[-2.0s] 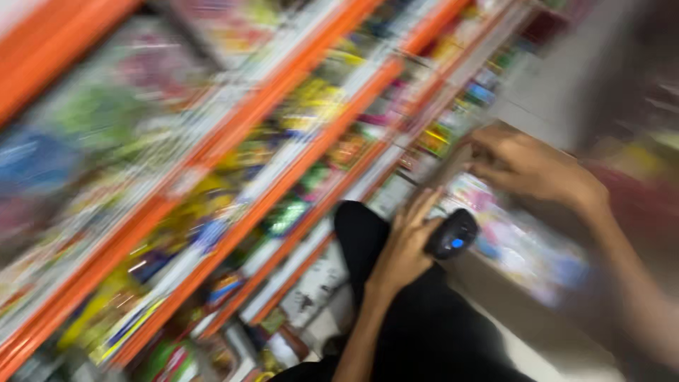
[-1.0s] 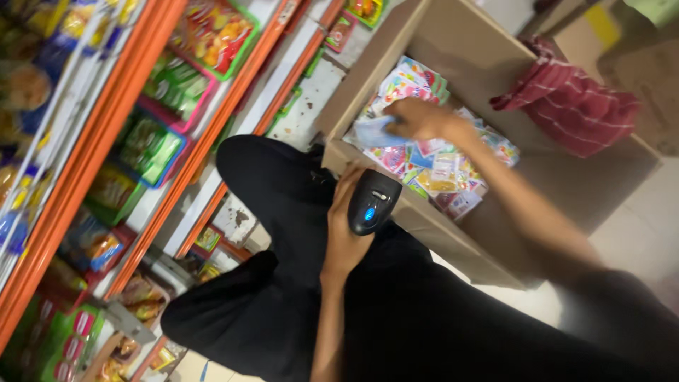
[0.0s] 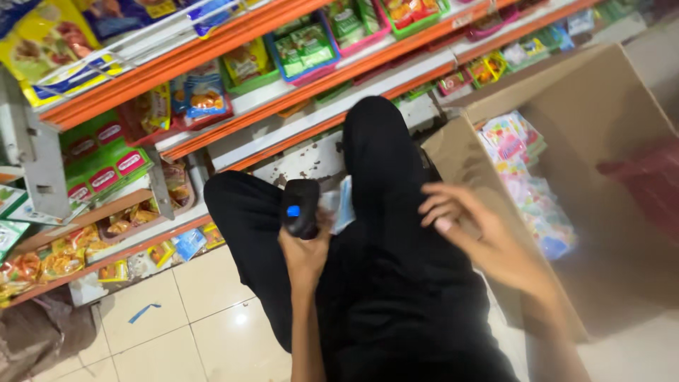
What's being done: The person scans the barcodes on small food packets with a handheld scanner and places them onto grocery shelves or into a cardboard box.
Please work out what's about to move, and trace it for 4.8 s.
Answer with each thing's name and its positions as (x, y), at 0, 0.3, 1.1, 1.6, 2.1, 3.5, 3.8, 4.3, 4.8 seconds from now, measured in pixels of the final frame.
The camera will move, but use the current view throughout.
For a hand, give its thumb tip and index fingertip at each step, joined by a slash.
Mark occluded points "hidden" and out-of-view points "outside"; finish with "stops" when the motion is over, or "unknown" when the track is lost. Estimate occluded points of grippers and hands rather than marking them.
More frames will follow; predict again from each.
black handheld barcode scanner: (300, 207) (264, 203) (343, 220) (323, 219) (201, 69) (237, 10) (458, 142) (471, 165) (465, 164)
blue jelly powder packet: (342, 205) (344, 184) (372, 150) (350, 172) outside outside outside hidden hidden
left hand: (324, 225)/(308, 208) (318, 207)/(297, 202) (337, 232)/(337, 204) (321, 209)/(310, 194) (231, 83)/(185, 37) (237, 40)/outside (444, 158)/(465, 121) (485, 168)/(492, 150) (485, 159)/(493, 156)
right hand: (442, 224)/(430, 189) (377, 224)/(363, 193) (388, 150)/(380, 166) (357, 168)/(345, 145) (304, 9)/outside outside (559, 76)/(566, 53) (482, 181)/(487, 173) (490, 197)/(476, 172)

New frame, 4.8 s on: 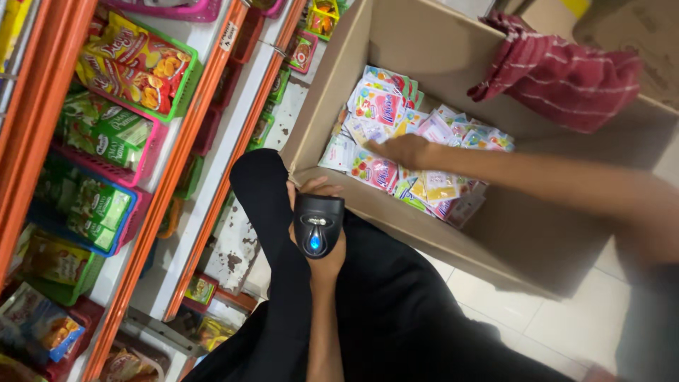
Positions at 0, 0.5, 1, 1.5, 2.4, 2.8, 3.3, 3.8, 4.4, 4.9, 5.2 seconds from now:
black handheld barcode scanner: (317, 224) (320, 287) (199, 356) outside outside (218, 365) (217, 377) outside hidden outside outside
blue jelly powder packet: hidden (383, 215) (250, 289) (207, 333) (214, 325) (192, 294) (187, 319) (173, 370) hidden hidden hidden
left hand: (333, 201)/(338, 194) (362, 263)/(317, 223) (234, 328)/(236, 329) (206, 361)/(201, 366) (204, 367)/(194, 368) outside/(196, 369) outside/(193, 376) outside unknown
right hand: (399, 158)/(371, 144) (422, 230)/(401, 184) (258, 271)/(263, 268) (237, 329)/(234, 323) (231, 335)/(224, 320) (187, 296)/(192, 283) (177, 326)/(187, 316) (173, 355)/(135, 318) unknown

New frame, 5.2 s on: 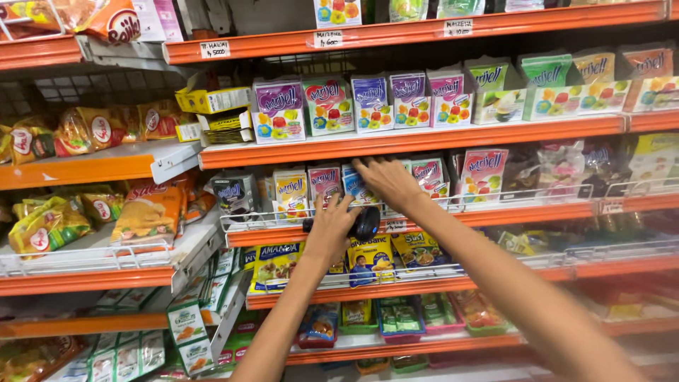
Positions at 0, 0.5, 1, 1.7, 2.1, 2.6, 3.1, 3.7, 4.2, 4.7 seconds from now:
black handheld barcode scanner: (363, 222) (360, 222) (392, 269) outside outside outside outside outside (438, 274) (447, 237)
yellow jelly powder packet: hidden hidden hidden hidden hidden outside outside outside (493, 230) (538, 245)
left hand: (344, 238)/(359, 207) (337, 238)/(353, 209) (374, 275)/(379, 250) outside outside outside outside outside (410, 289)/(428, 268) (435, 244)/(456, 237)
right hand: (371, 186)/(360, 160) (350, 184)/(347, 160) (441, 277)/(441, 233) outside outside outside outside outside (511, 219)/(508, 224) (562, 230)/(561, 242)

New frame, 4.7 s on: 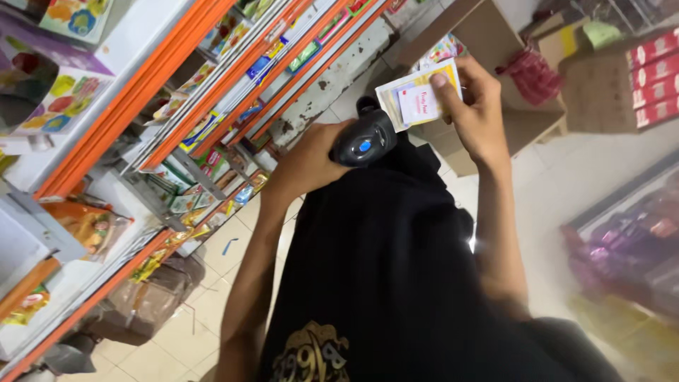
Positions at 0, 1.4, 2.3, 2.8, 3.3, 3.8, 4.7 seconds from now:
black handheld barcode scanner: (363, 140) (181, 188) (200, 157) (409, 118) (432, 94) (417, 101) (470, 36)
yellow jelly powder packet: (420, 95) (142, 134) hidden hidden hidden hidden hidden
yellow jelly powder packet: hidden hidden hidden hidden hidden (446, 102) (506, 78)
left hand: (361, 159)/(367, 130) (184, 198)/(163, 173) (212, 160)/(188, 135) (404, 134)/(407, 118) (436, 106)/(433, 99) (424, 108)/(419, 106) (500, 70)/(482, 57)
right hand: (437, 81)/(435, 78) (161, 138)/(149, 126) (205, 99)/(185, 86) (457, 99)/(455, 90) (443, 96)/(451, 95) (440, 104)/(448, 98) (518, 96)/(516, 93)

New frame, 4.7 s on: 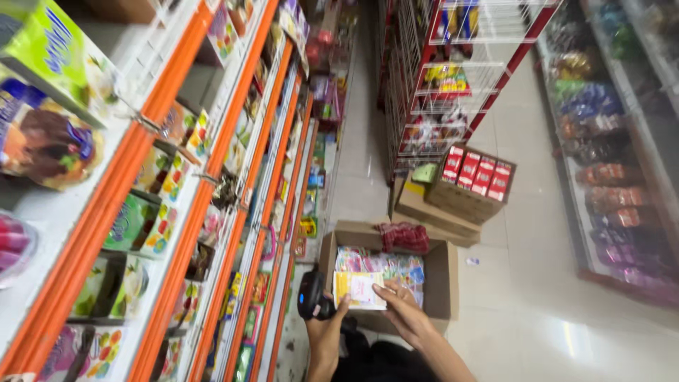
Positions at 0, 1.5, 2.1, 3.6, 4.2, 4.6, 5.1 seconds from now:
black handheld barcode scanner: (311, 295) (367, 333) (373, 353) outside outside outside outside
yellow jelly powder packet: (359, 290) (381, 296) (397, 326) outside outside outside outside
left hand: (346, 296)/(331, 296) (368, 347)/(366, 324) (370, 371)/(375, 340) outside outside outside outside
right hand: (378, 290)/(380, 284) (403, 290)/(401, 295) (410, 317)/(420, 332) outside outside outside outside

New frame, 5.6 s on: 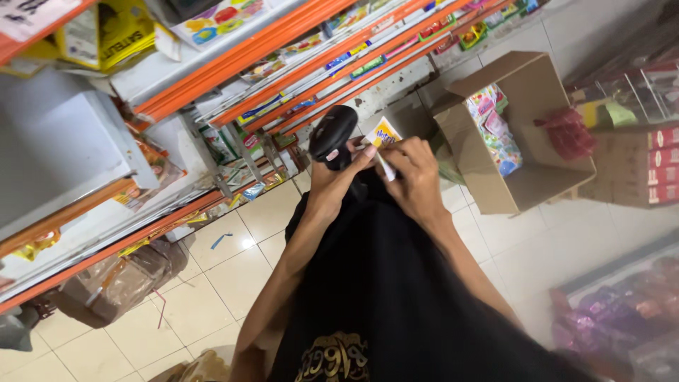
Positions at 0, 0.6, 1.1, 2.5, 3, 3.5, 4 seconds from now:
black handheld barcode scanner: (332, 134) (260, 139) (235, 128) (316, 145) (393, 140) (484, 133) (502, 140)
yellow jelly powder packet: (382, 143) (326, 129) (270, 64) hidden hidden hidden hidden
left hand: (371, 151)/(361, 146) (311, 139)/(292, 139) (266, 125)/(252, 121) (330, 155)/(322, 134) (399, 156)/(396, 137) (481, 148)/(484, 134) (496, 151)/(507, 128)
right hand: (378, 165)/(381, 151) (335, 119)/(327, 105) (288, 72)/(278, 59) (336, 114)/(329, 96) (411, 153)/(408, 129) (491, 160)/(491, 154) (498, 157)/(495, 155)

